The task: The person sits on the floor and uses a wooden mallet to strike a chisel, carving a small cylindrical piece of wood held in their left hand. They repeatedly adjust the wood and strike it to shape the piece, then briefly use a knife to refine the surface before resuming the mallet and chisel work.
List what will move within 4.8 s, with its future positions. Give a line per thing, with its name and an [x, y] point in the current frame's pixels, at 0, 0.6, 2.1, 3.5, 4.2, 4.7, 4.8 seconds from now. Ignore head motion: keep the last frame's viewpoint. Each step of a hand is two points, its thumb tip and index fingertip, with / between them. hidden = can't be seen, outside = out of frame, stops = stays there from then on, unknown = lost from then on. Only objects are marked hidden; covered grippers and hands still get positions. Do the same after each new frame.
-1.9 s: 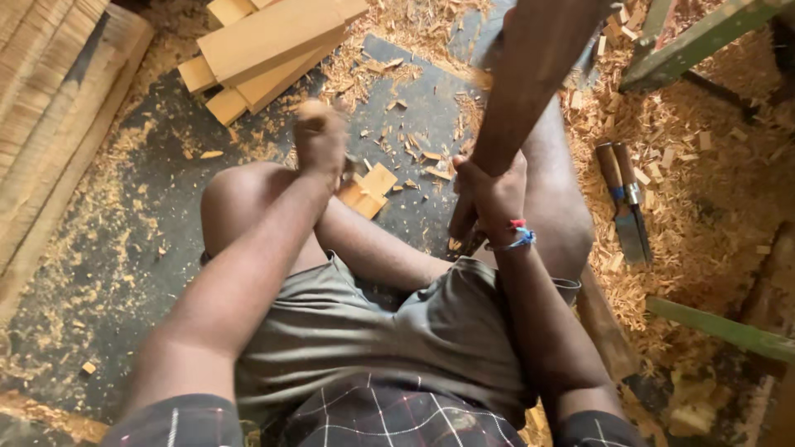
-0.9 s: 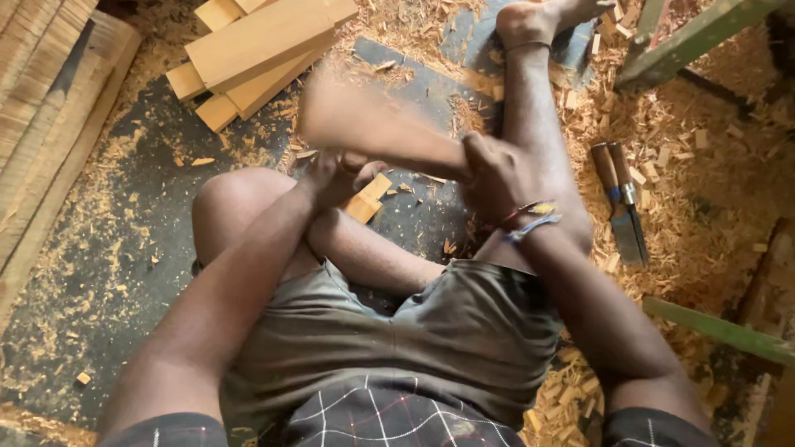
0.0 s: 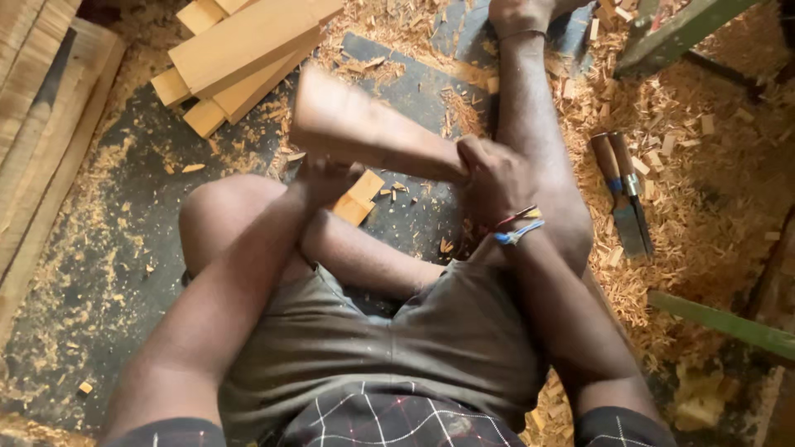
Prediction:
wooden mallet: [391, 140] [494, 104] [435, 134] stops
chisel with round wooden handle: [335, 171] [314, 154] [355, 141] [366, 148] stops
left hand: [368, 150]/[355, 154] [374, 195]/[360, 174] [386, 138]/[370, 141] [392, 147]/[380, 146] stops
right hand: [450, 152]/[464, 145] [462, 148]/[466, 154] [420, 157]/[418, 164] [419, 170]/[423, 175] stops

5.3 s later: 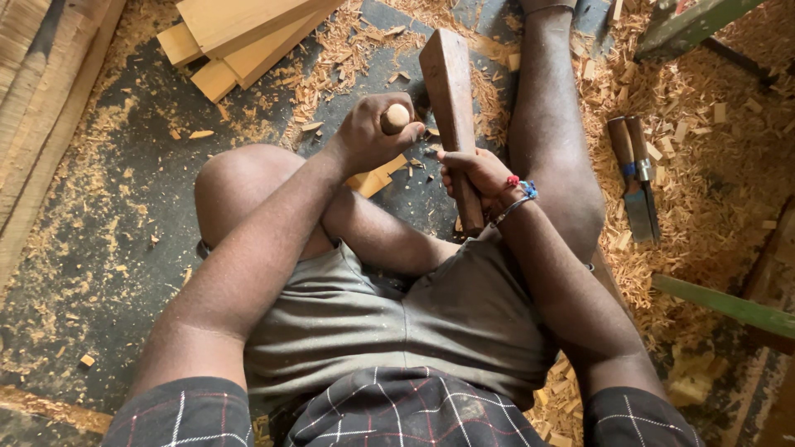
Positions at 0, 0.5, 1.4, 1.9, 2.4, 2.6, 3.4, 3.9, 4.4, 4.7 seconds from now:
wooden mallet: [453, 120] [453, 121] [722, 45] [547, 73] [534, 80] [532, 88] [530, 95] [526, 98] stops
chisel with round wooden handle: [393, 125] [392, 128] [390, 127] [352, 94] [390, 129] [388, 128] [386, 129] [388, 131] [403, 147] [403, 145]
left hand: [419, 127]/[406, 128] [419, 129]/[406, 129] [415, 129]/[405, 126] [383, 88]/[369, 95] [422, 131]/[409, 133] [420, 129]/[407, 133] [419, 129]/[405, 133] [419, 131]/[407, 134] [433, 148]/[419, 145] [431, 147]/[418, 144]
right hand: [439, 157]/[444, 162] [440, 157]/[444, 164] [547, 110]/[569, 104] [482, 159]/[494, 158] [487, 158]/[498, 158] [486, 160]/[498, 157] [488, 161]/[499, 157] [488, 162]/[500, 155] [485, 164]/[500, 155] [482, 165]/[498, 154]

